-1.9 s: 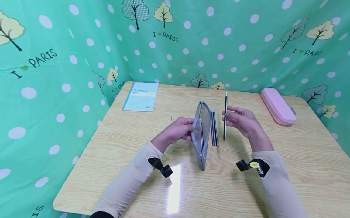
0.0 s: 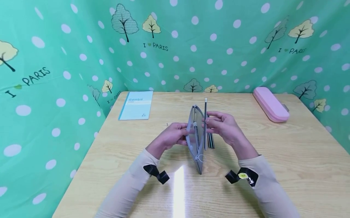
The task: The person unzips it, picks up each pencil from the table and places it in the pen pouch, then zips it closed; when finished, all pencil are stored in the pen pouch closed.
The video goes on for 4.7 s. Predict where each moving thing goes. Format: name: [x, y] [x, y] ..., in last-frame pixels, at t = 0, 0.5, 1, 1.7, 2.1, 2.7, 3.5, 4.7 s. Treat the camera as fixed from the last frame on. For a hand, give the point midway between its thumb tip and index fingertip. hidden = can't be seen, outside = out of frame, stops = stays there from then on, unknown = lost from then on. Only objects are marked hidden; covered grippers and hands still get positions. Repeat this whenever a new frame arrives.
black pencil: [206, 124] [202, 125] [201, 126] [199, 126] [198, 127] [199, 127] hidden hidden
right hand: [205, 117] [203, 118] [202, 119] [199, 120] [197, 122] [198, 122] [215, 116] [211, 126]

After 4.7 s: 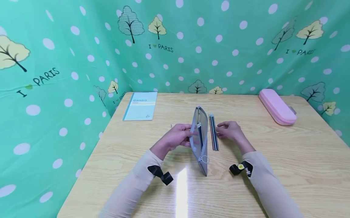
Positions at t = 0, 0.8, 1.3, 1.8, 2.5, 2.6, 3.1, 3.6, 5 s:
dark blue patterned pencil: [215, 133] [216, 133] [219, 128] [219, 123] [212, 122] [211, 121] [206, 123] [204, 124] hidden
right hand: [215, 128] [214, 130] [218, 124] [219, 119] [211, 118] [210, 118] [206, 120] [204, 121] [208, 118]

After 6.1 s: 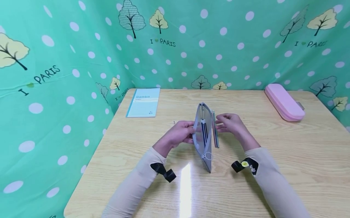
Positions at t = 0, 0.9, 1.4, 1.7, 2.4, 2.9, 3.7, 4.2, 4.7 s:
light blue pencil: [216, 130] [216, 130] [215, 134] [214, 133] [217, 130] [206, 133] hidden hidden hidden
right hand: [216, 117] [215, 122] [215, 125] [215, 125] [220, 120] [217, 118] [211, 116] [209, 113] [207, 114]

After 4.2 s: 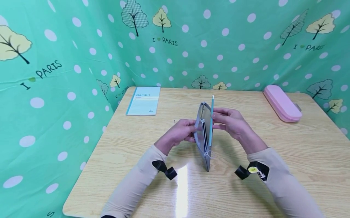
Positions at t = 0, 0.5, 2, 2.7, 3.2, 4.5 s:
red striped pencil: hidden hidden hidden [214, 132] [218, 124] [207, 120]
right hand: [210, 113] [208, 114] [215, 119] [211, 124] [216, 117] [205, 113]

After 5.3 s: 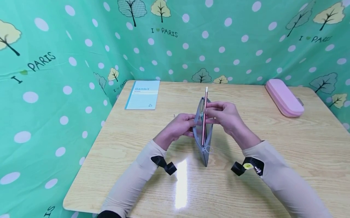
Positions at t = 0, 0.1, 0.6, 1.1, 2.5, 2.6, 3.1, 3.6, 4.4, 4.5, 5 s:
gray mesh zipper pouch: [203, 131] [203, 131] [203, 131] [204, 131] [204, 131] [203, 131] [207, 129] [215, 117] [212, 117] [211, 117] [214, 128]
red striped pencil: [205, 116] [204, 117] [205, 119] [204, 121] [203, 129] [203, 129] hidden hidden hidden hidden hidden
left hand: [199, 122] [199, 122] [200, 122] [200, 122] [198, 122] [198, 123] [200, 122] [208, 127] [203, 122] [201, 122] [192, 117]
right hand: [204, 109] [203, 110] [204, 114] [203, 115] [205, 150] [205, 150] [201, 141] [208, 119] [212, 113] [216, 111] [233, 110]

